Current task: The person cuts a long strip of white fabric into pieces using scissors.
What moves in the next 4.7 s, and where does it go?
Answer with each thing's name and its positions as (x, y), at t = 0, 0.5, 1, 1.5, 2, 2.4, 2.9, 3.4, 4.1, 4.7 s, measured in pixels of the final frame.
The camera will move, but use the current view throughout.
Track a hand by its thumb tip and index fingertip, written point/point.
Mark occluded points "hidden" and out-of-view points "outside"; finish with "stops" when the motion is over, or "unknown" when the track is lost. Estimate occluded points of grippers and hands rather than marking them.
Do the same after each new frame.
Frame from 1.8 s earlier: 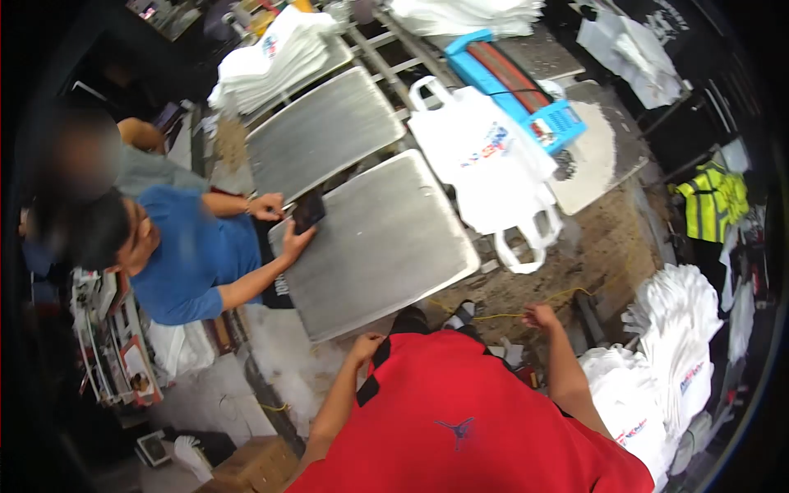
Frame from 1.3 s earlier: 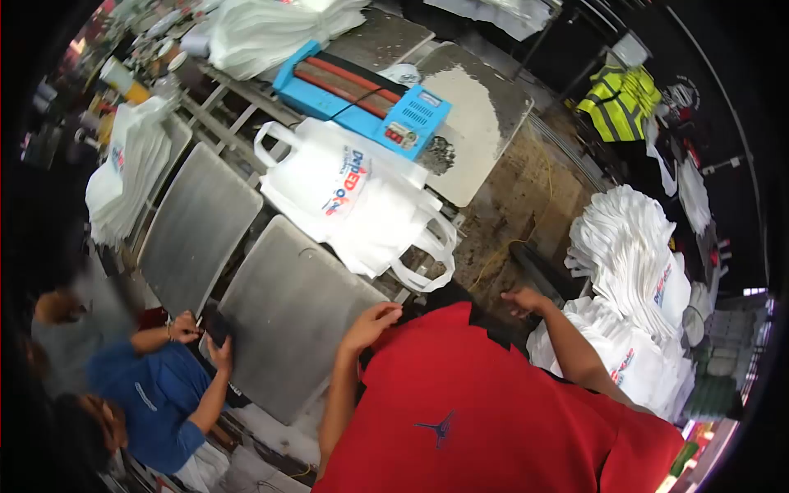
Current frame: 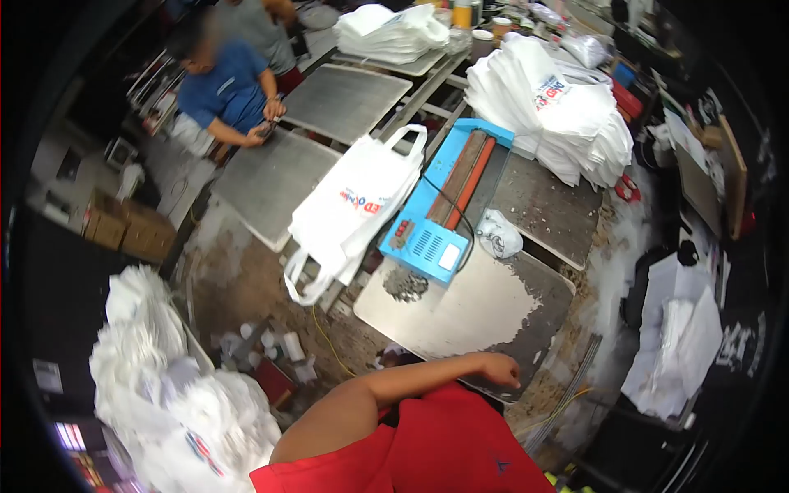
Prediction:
large metal scissors: hidden hidden hidden hidden (595, 78) (595, 78) (595, 78) (595, 78) (593, 77) (635, 76)
long white fabric strip with roll: hidden hidden hidden (560, 66) (560, 66) (560, 66) (560, 66) (560, 66) (569, 77) (609, 62)
left hand: (517, 386)/(512, 380) (618, 415)/(614, 406) (594, 369)/(584, 361) (663, 243)/(654, 240) (663, 154)/(656, 156) (617, 94)/(616, 98) (617, 69)/(616, 72) (620, 76)/(620, 81) (593, 73)/(595, 80) (635, 74)/(635, 74)

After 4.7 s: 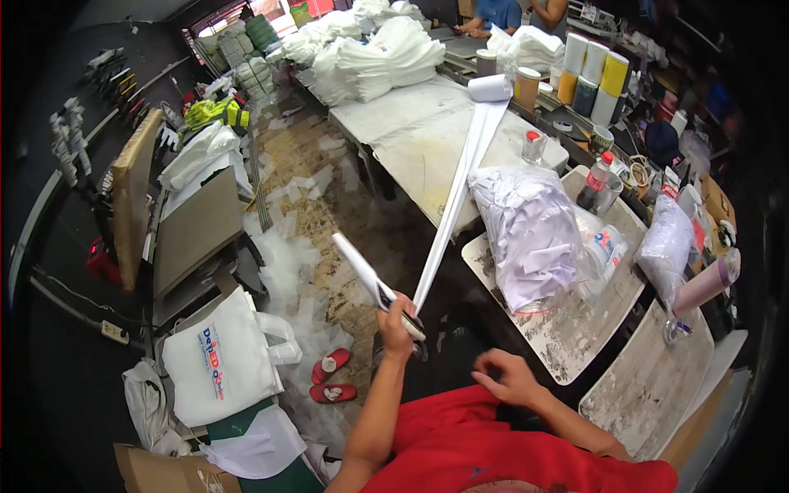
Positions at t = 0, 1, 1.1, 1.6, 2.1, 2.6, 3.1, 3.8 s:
large metal scissors: (402, 316) (446, 363) (452, 364) (462, 396) (468, 392) (460, 385) (386, 373) (361, 373)
long white fabric strip with roll: (456, 197) (465, 218) (461, 215) (461, 215) (451, 237) (401, 262) (404, 276) (402, 274)
left hand: (400, 294)/(403, 302) (430, 346)/(438, 343) (427, 355)/(432, 354) (368, 344)/(371, 338) (321, 358)/(339, 341) (266, 369)/(329, 379) (343, 381)/(327, 347) (314, 371)/(319, 355)
right hand: (477, 373)/(481, 365) (447, 378)/(445, 350) (455, 380)/(447, 368) (479, 414)/(481, 403) (493, 410)/(487, 394) (488, 410)/(454, 391) (416, 382)/(397, 384) (382, 381)/(369, 385)

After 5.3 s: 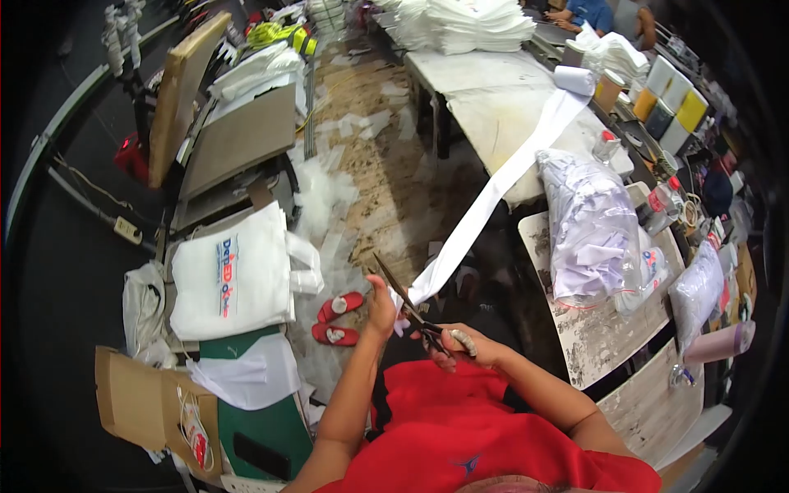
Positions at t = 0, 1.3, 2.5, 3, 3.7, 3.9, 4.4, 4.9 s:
large metal scissors: (419, 320) (434, 306) (443, 302) (441, 313) (446, 318) (451, 318) (443, 321) (483, 322)
long white fabric strip with roll: (496, 189) (467, 211) (498, 187) (516, 176) (511, 189) (510, 195) (496, 212) (484, 195)
bunch of cut white fabric pieces: (399, 323) (360, 332) (421, 298) (421, 310) (430, 316) (435, 317) (429, 316) (403, 299)
left hand: (367, 272)/(405, 296) (301, 300)/(365, 329) (432, 288)/(445, 280) (434, 290)/(439, 291) (442, 297)/(448, 299) (442, 303)/(455, 302) (434, 304)/(451, 301) (408, 278)/(414, 287)
right hand: (440, 332)/(416, 335) (460, 320)/(433, 313) (469, 333)/(442, 316) (459, 341)/(444, 333) (461, 345)/(445, 332) (472, 349)/(452, 342) (456, 347)/(441, 332) (501, 348)/(477, 331)

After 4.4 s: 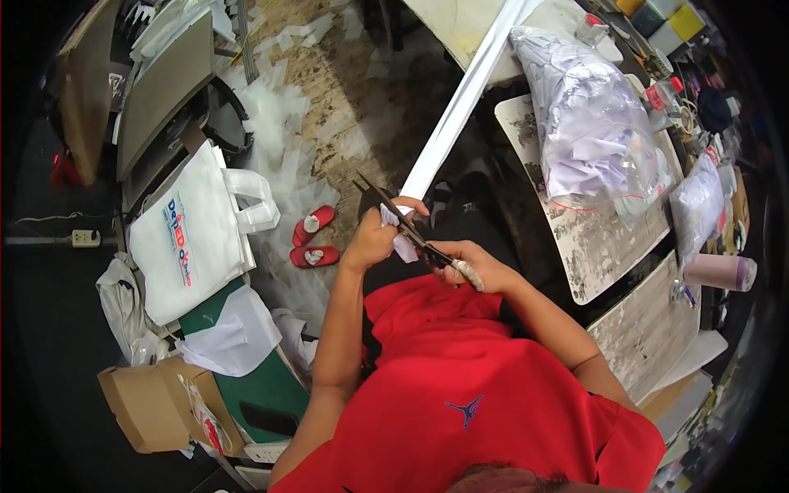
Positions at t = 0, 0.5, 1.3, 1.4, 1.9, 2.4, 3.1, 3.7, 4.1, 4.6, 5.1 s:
large metal scissors: (417, 239) (466, 239) (427, 205) (428, 203) (434, 207) (419, 207) (410, 209) (415, 217) (431, 200) (427, 221) (419, 248)
long white fabric strip with roll: (466, 96) (448, 76) (461, 68) (467, 65) (492, 43) (491, 41) (449, 68) (457, 70) (492, 47) (492, 49) (479, 73)
bunch of cut white fabric pieces: (398, 235) (362, 220) (339, 251) (335, 228) (384, 178) (379, 182) (355, 242) (372, 210) (402, 190) (397, 205) (385, 249)
left hand: (402, 219)/(423, 212) (363, 193)/(374, 202) (337, 225)/(349, 227) (341, 203)/(339, 183) (407, 163)/(420, 154) (383, 165)/(402, 155) (356, 225)/(376, 209) (378, 198)/(374, 161) (418, 181)/(434, 169) (406, 195)/(418, 188) (387, 240)/(400, 229)
right hand: (437, 271)/(416, 252) (493, 275)/(460, 249) (460, 245)/(426, 218) (464, 249)/(430, 216) (467, 258)/(429, 217) (439, 254)/(420, 213) (444, 244)/(416, 226) (443, 250)/(420, 234) (453, 241)/(434, 219) (439, 259)/(428, 244) (456, 287)/(427, 263)

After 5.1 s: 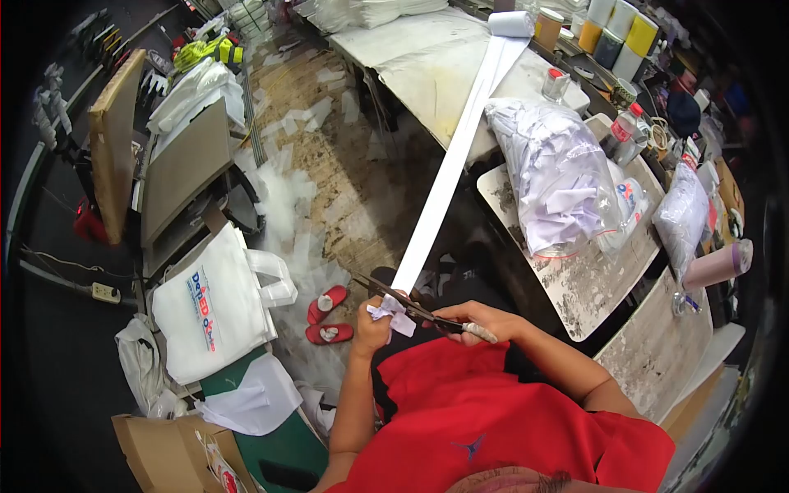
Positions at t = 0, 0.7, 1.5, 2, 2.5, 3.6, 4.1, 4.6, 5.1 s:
large metal scissors: (419, 311) (460, 297) (408, 294) (418, 289) (415, 291) (449, 310) (433, 293) (449, 278) (449, 278)
long white fabric strip with roll: (456, 155) (422, 183) (424, 182) (459, 146) (459, 133) (457, 137) (463, 162) (485, 144) (492, 138)
bunch of cut white fabric pieces: (392, 316) (352, 324) (355, 331) (379, 268) (383, 276) (372, 315) (384, 342) (567, 359) (610, 319)
left hand: (393, 308)/(403, 298) (360, 311)/(363, 307) (366, 334)/(372, 331) (409, 271)/(411, 237) (397, 258)/(410, 265) (386, 304)/(387, 305) (404, 334)/(410, 332) outside (665, 432)/(704, 416)
right hand: (454, 340)/(428, 323) (498, 326)/(460, 311) (444, 326)/(419, 308) (451, 325)/(422, 298) (430, 319)/(414, 301) (480, 334)/(455, 325) (454, 315)/(451, 312) (468, 297)/(457, 294) (469, 301)/(453, 287)

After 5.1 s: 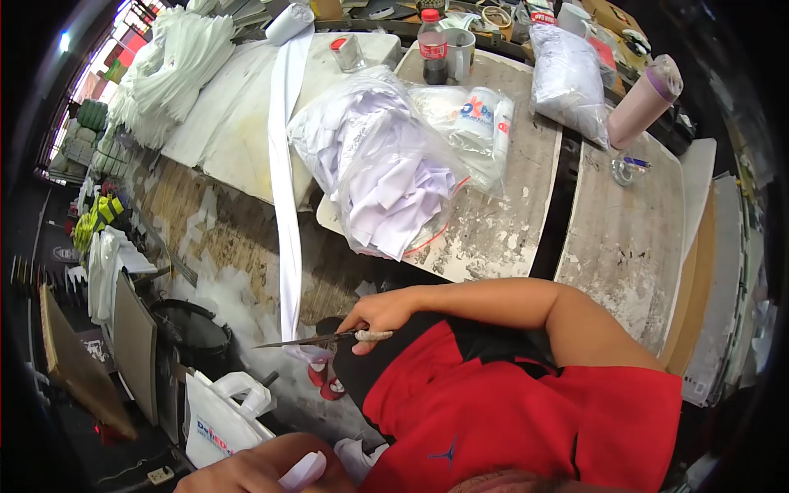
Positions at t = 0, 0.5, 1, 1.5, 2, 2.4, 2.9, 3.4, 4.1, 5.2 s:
large metal scissors: (330, 338) (330, 338) (330, 337) (329, 338) (330, 339) (297, 345) (306, 345) (304, 347) (323, 342) (331, 341)
long white fabric strip with roll: (282, 185) (282, 184) (282, 185) (281, 188) (281, 191) (279, 189) (276, 186) (264, 187) (279, 173) (276, 239)
bunch of cut white fabric pieces: (303, 471) (306, 466) (302, 459) (303, 460) (307, 447) (375, 147) (382, 114) (365, 127) hidden hidden
right hand: (355, 351)/(346, 336) (359, 354)/(343, 330) (359, 353)/(345, 331) (355, 352)/(349, 336) (356, 354)/(354, 340) (364, 359)/(350, 351) (365, 343)/(352, 338) (363, 352)/(360, 349) (376, 335)/(353, 322) (358, 355)/(341, 334)

